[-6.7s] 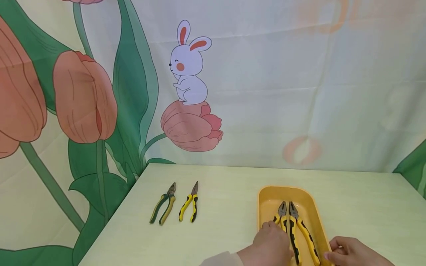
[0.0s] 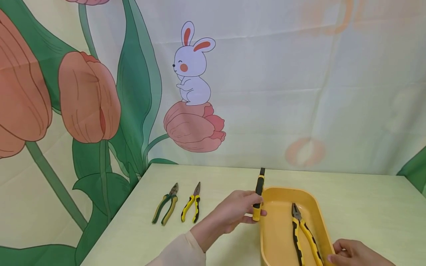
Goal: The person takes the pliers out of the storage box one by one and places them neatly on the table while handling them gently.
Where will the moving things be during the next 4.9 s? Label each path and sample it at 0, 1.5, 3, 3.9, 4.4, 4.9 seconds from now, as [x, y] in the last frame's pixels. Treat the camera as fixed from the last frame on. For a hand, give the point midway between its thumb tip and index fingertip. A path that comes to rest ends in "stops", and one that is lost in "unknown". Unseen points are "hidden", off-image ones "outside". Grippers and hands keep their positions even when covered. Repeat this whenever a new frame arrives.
yellow and black combination pliers: [259, 194] [228, 188] [212, 192] [213, 200] stops
left hand: [253, 195] [224, 186] [206, 188] [206, 193] stops

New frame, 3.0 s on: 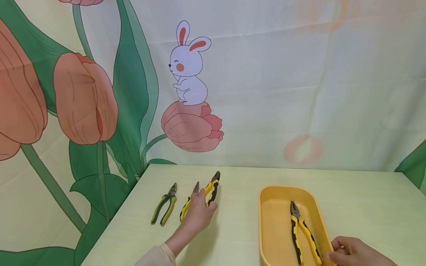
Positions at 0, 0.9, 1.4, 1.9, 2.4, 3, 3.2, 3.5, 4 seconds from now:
yellow and black combination pliers: [210, 191] [211, 199] [211, 199] [211, 200] [212, 201] stops
left hand: [204, 188] [204, 193] [205, 193] [205, 194] [206, 197] [209, 201] [210, 202] stops

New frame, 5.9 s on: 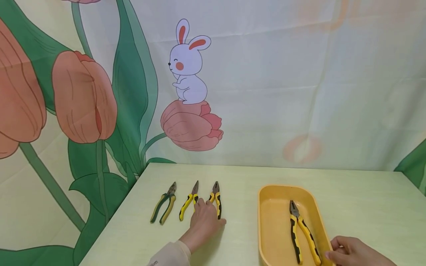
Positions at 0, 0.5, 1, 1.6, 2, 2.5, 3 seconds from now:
left hand: [213, 207] [213, 208] [213, 209] [214, 200] [227, 195] [250, 197] [278, 210]

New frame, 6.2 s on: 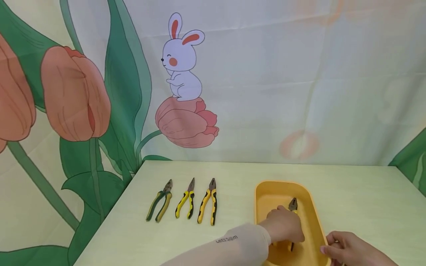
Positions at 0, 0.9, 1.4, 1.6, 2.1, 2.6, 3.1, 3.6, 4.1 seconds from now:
yellow and black combination pliers: [288, 221] [284, 216] [281, 215] [282, 209] [262, 184] [246, 175] [235, 177] [229, 184] [228, 191]
left hand: [281, 225] [278, 215] [274, 211] [275, 205] [257, 186] [241, 176] [232, 176] [228, 183] [226, 190]

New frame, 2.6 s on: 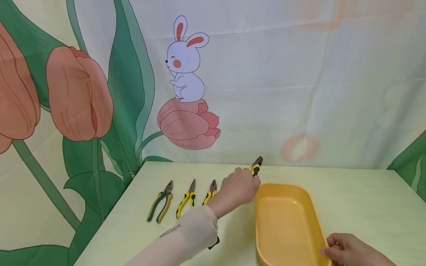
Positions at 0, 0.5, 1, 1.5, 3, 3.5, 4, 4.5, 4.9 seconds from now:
yellow and black combination pliers: [248, 177] [237, 178] [230, 186] [229, 192] [228, 199] [230, 200] [231, 200] stops
left hand: [243, 177] [233, 178] [229, 185] [227, 191] [226, 197] [228, 199] [230, 198] stops

